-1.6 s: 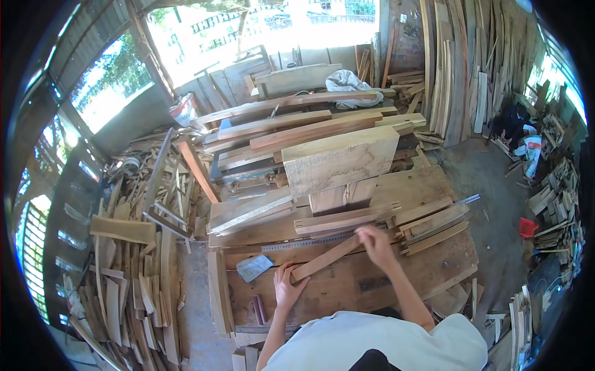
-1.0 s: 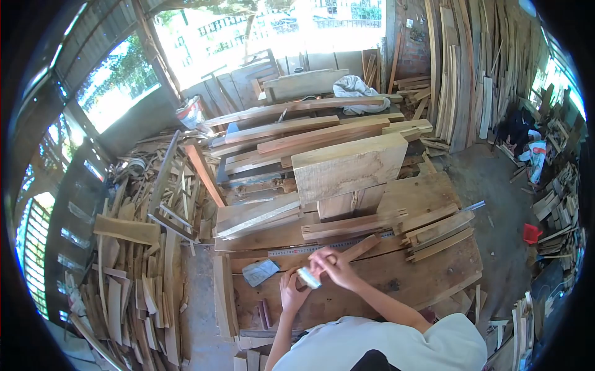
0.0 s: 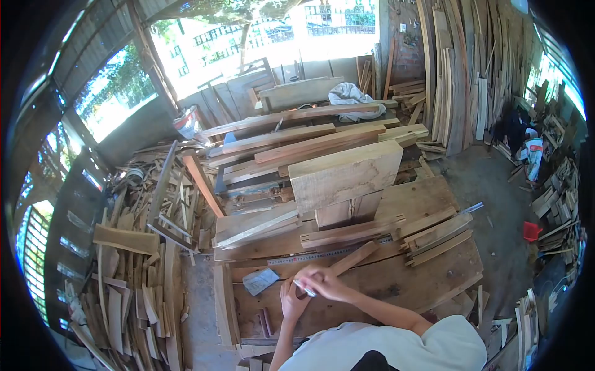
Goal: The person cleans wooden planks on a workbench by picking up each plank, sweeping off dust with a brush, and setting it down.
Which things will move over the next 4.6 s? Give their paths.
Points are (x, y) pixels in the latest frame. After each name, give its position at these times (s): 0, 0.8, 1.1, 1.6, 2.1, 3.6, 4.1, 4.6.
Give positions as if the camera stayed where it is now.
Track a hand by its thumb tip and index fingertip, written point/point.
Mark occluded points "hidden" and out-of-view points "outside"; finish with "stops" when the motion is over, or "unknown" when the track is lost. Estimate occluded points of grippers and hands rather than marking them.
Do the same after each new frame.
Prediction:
wooden-handled paintbrush: (308, 286) (327, 276) (312, 282) (385, 232) (301, 288) (345, 267) (377, 235) (320, 277)
right hand: (303, 279)/(297, 280) (306, 300)/(297, 295) (313, 267)/(307, 270) (366, 239)/(364, 237) (292, 303)/(286, 300) (354, 241)/(348, 242) (342, 254)/(339, 252) (318, 256)/(312, 257)

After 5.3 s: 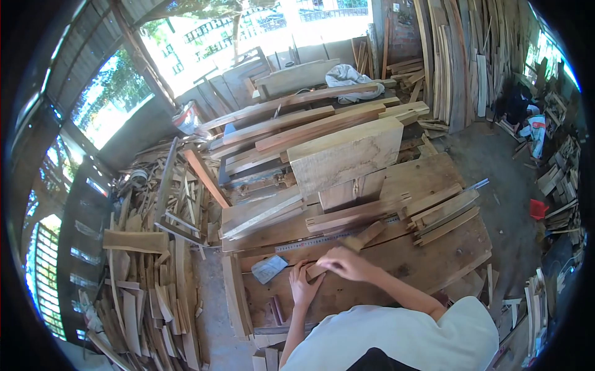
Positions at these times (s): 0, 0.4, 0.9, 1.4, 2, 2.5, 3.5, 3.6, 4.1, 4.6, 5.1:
wooden-handled paintbrush: (347, 250) (324, 263) (386, 213) (318, 270) (384, 224) (317, 272) (317, 275) (315, 271) (406, 220) (465, 286) (487, 269)
right hand: (326, 268)/(320, 263) (326, 247)/(319, 249) (363, 227)/(360, 224) (318, 258)/(312, 259) (361, 239)/(355, 233) (320, 255)/(313, 256) (316, 266)/(309, 268) (322, 250)/(314, 253) (408, 206)/(402, 205) unknown

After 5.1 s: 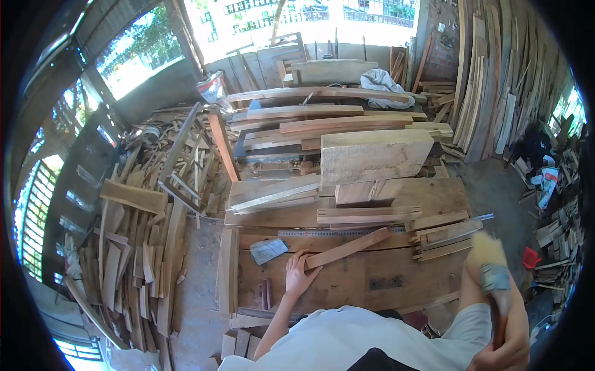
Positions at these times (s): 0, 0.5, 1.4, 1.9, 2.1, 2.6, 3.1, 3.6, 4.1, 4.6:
wooden-handled paintbrush: (496, 283) (521, 244) (524, 246) (380, 243) (372, 251) (307, 266) (370, 242) (348, 252) (334, 248) (395, 228)

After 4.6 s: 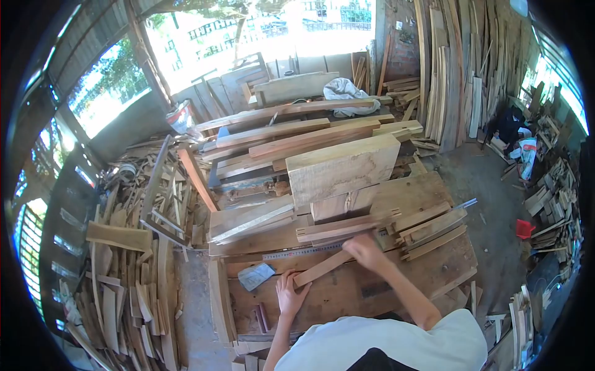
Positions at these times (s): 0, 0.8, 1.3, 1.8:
wooden-handled paintbrush: (376, 235) (334, 260) (360, 245) (303, 287)
right hand: (347, 250)/(346, 248) (361, 227)/(353, 232) (331, 260)/(330, 258) (302, 274)/(298, 278)

